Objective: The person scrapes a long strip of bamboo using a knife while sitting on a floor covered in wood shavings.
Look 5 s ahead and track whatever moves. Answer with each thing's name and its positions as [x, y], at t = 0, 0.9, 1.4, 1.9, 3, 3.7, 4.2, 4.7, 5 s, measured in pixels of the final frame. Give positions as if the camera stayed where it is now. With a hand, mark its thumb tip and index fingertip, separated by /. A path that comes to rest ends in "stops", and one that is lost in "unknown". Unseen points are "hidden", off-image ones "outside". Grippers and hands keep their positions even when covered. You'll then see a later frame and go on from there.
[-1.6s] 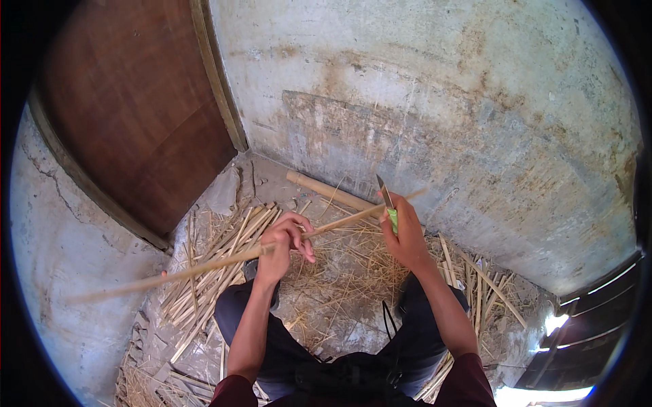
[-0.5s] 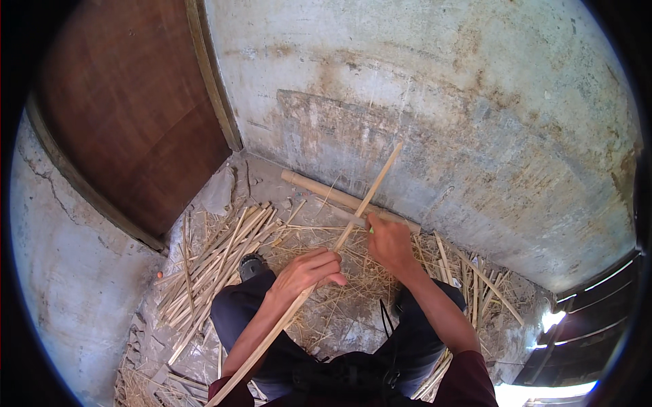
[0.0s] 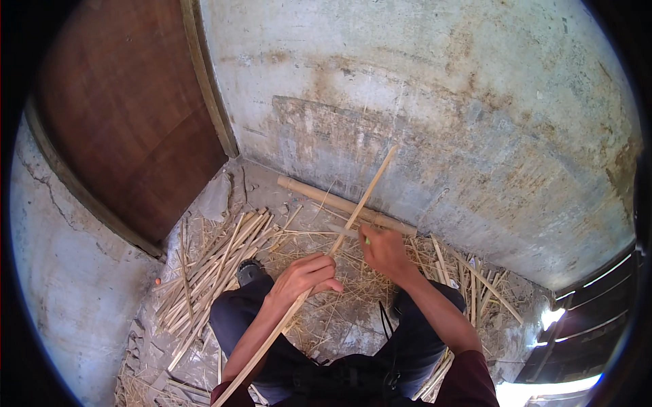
long bamboo strip: [324, 267] [319, 272] [325, 280] [333, 299] [290, 238] [309, 251] [323, 257] [326, 256] [319, 257]
knife with green handle: [352, 234] [363, 212] [388, 198] [420, 191] [419, 185] [421, 190] [434, 190] [439, 188] [427, 189]
left hand: [341, 289]/[325, 281] [339, 291]/[321, 286] [345, 303]/[329, 295] [349, 322]/[336, 311] [254, 231]/[274, 251] [287, 238]/[310, 232] [319, 250]/[337, 241] [330, 259]/[316, 235] [321, 266]/[309, 279]
right hand: [366, 235]/[368, 234] [374, 220]/[371, 216] [396, 206]/[393, 201] [421, 200]/[419, 195] [407, 196]/[407, 181] [401, 192]/[394, 194] [412, 187]/[406, 197] [419, 185]/[411, 195] [416, 186]/[405, 195]

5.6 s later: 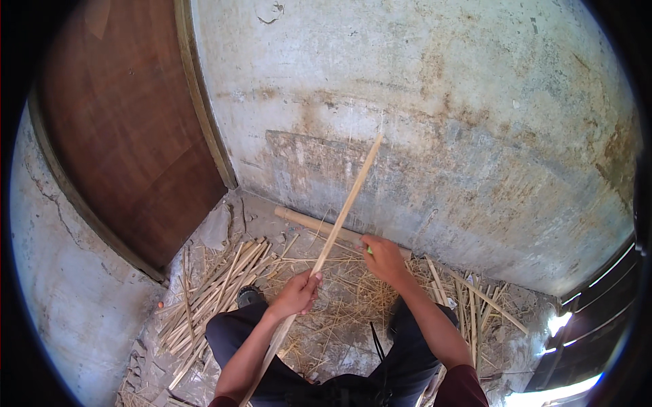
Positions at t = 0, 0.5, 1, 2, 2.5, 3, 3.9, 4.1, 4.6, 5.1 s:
long bamboo strip: [319, 265] [329, 269] [334, 280] [322, 301] [320, 319] [302, 328] [322, 302] [326, 297] [328, 286] [333, 276]
knife with green handle: [357, 246] [333, 263] [354, 242] [358, 231] [388, 219] [408, 237] [386, 223] [390, 221] [379, 241] [343, 266]
left hand: [320, 275]/[319, 288] [329, 278]/[328, 288] [330, 301]/[326, 307] [312, 335]/[305, 341] [303, 357]/[296, 361] [285, 365]/[282, 369] [293, 331]/[296, 353] [297, 331]/[299, 352] [304, 327]/[303, 342] [312, 319]/[310, 332]
right hand: [366, 248]/[363, 241] [346, 264]/[347, 261] [363, 245]/[363, 244] [369, 235]/[370, 235] [391, 225]/[391, 224] [414, 234]/[417, 234] [364, 232]/[354, 233] [368, 232]/[358, 230] [367, 242]/[357, 236] [356, 263]/[355, 262]

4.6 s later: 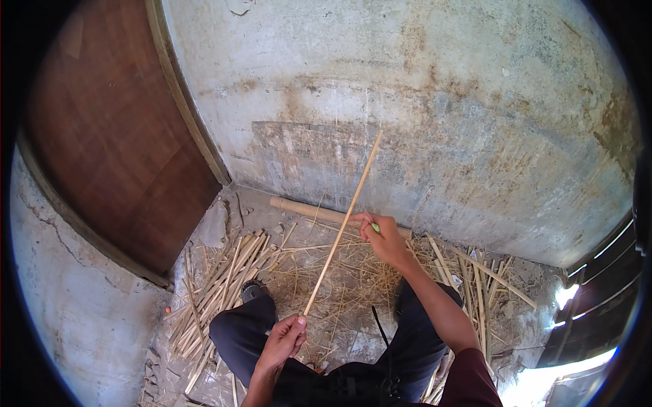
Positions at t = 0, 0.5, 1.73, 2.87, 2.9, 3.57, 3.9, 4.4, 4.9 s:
long bamboo strip: [323, 275] [327, 264] [349, 265] [340, 273] [339, 273] [332, 279] [331, 285] [331, 297] [301, 291]
knife with green handle: [371, 224] [337, 253] [377, 213] [374, 213] [373, 213] [376, 203] [383, 190] [412, 176] [397, 196]
left hand: [303, 319]/[303, 334] [309, 310]/[309, 323] [325, 322]/[320, 336] [314, 337]/[311, 345] [313, 336]/[310, 344] [306, 341]/[301, 347] [304, 344]/[300, 350] [295, 355]/[290, 364] [280, 336]/[286, 351]
right hand: [359, 226]/[348, 220] [350, 249]/[348, 247] [380, 216]/[379, 212] [380, 214]/[381, 211] [378, 215]/[380, 212] [383, 206]/[382, 205] [392, 198]/[390, 196] [412, 192]/[412, 188] [406, 234]/[412, 234]

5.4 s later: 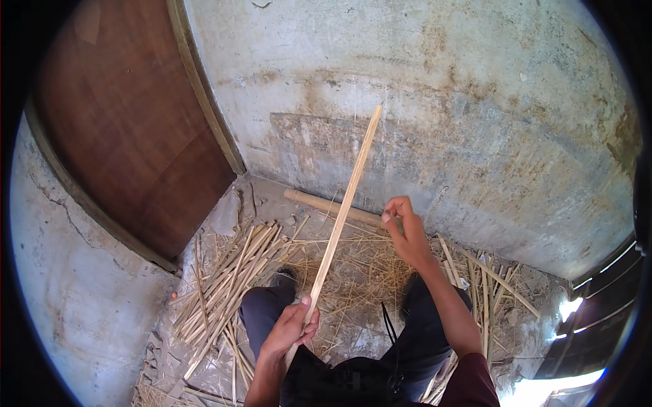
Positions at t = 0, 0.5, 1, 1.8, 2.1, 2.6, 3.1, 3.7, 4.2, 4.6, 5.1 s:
long bamboo strip: [329, 254] [347, 242] [353, 236] [345, 241] [344, 249] [348, 278] [330, 284] [339, 267] [307, 270] [270, 290] [262, 175]
knife with green handle: [391, 219] [345, 264] [343, 271] [346, 259] [361, 238] [427, 195] [411, 203] [391, 211] [401, 207] [362, 255] [377, 222]
left hand: [305, 298]/[315, 321] [325, 288]/[333, 307] [333, 292]/[335, 305] [323, 303]/[320, 319] [321, 308]/[319, 325] [311, 342]/[307, 357] [299, 342]/[297, 353] [317, 314]/[316, 324] [296, 300]/[291, 301] [283, 295]/[273, 290] [326, 308]/[316, 293]
right hand: [386, 214]/[391, 208] [358, 275]/[359, 267] [359, 281]/[361, 279] [363, 265]/[364, 264] [376, 246]/[378, 246] [421, 193]/[423, 196] [436, 201]/[439, 202] [384, 216]/[367, 216] [383, 217]/[377, 220] [355, 260]/[354, 249] [361, 239]/[356, 241]

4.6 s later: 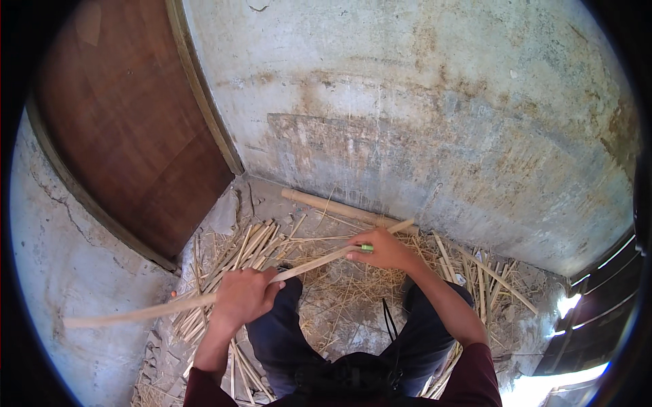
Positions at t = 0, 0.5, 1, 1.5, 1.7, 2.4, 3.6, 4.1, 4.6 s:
long bamboo strip: [267, 282] [260, 171] [332, 123] [330, 128] [356, 128] [409, 212] [382, 233] [375, 225] [357, 212]
knife with green handle: [357, 248] [370, 216] [370, 219] [415, 195] [416, 204] [377, 268] [362, 287] [354, 275] [349, 257]
left hand: [280, 286]/[270, 281] [320, 295]/[310, 279] [352, 219]/[346, 204] [321, 221]/[319, 226] [324, 237]/[322, 240] [330, 319]/[326, 312] [325, 345]/[320, 342] [323, 335]/[320, 327] [318, 330]/[315, 325]
right hand: [349, 253]/[349, 243] [356, 232]/[351, 234] [359, 231]/[351, 237] [408, 201]/[403, 186] [417, 204]/[412, 188] [395, 259]/[396, 261] [378, 285]/[378, 282] [372, 269]/[376, 269] [363, 253]/[370, 247]

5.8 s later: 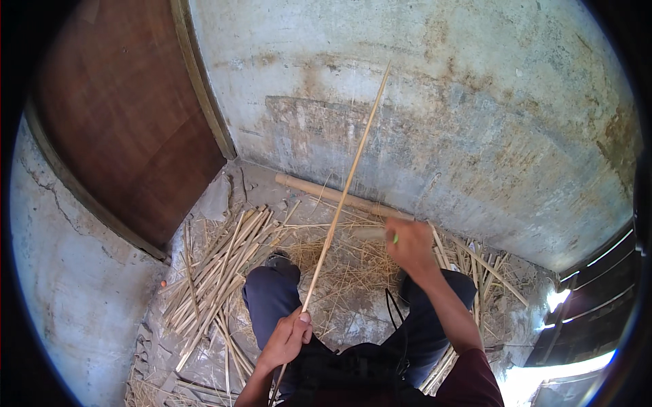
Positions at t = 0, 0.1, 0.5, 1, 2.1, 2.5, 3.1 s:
long bamboo strip: [340, 206] [346, 204] [374, 210] [381, 221] [367, 240] [369, 252] [374, 258]
knife with green handle: [377, 235] [363, 252] [356, 242] [388, 201] [424, 152] [442, 144] hidden
left hand: [304, 314]/[306, 325] [309, 315]/[310, 326] [321, 325]/[320, 331] [321, 338]/[315, 333] [306, 346]/[300, 344] [301, 352]/[295, 350] [295, 360]/[289, 356]
right hand: [391, 228]/[394, 229] [379, 242]/[383, 244] [375, 239]/[376, 235] [400, 203]/[401, 202] [432, 156]/[429, 153] [448, 148]/[447, 148] [460, 150]/[461, 152]

